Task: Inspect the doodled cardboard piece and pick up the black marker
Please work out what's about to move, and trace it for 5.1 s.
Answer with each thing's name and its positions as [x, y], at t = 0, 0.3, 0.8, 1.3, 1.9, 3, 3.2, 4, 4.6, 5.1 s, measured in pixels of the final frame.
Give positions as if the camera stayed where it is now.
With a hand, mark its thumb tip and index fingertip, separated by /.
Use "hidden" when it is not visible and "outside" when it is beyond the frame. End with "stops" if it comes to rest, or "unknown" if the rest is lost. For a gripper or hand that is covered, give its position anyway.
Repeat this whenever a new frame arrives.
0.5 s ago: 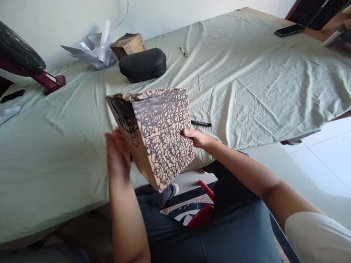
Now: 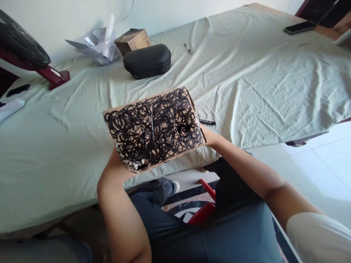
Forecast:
doodled cardboard box: [155, 130] [155, 135] [150, 133] [144, 132] [146, 128] [148, 130] [143, 132] [145, 139] stops
black marker: [206, 122] [206, 122] [206, 122] [206, 122] [206, 122] [206, 122] [206, 122] [196, 120] [190, 123] [193, 92]
left hand: [151, 155]/[153, 147] [151, 168]/[148, 149] [137, 152]/[138, 141] [133, 147]/[129, 130] [137, 143]/[130, 127] [136, 145]/[102, 105] [114, 127]/[122, 112] [125, 141]/[131, 138] [122, 139]/[132, 135] [128, 138]/[134, 137]

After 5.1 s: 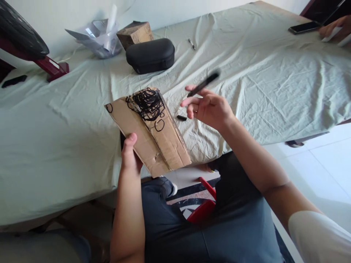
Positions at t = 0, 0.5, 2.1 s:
black marker: [203, 84] [185, 107] [192, 112]
left hand: [132, 132]/[138, 131] [142, 135]/[142, 126] unknown
right hand: [194, 90]/[183, 95] [151, 107]/[154, 107] [185, 111]/[188, 104]

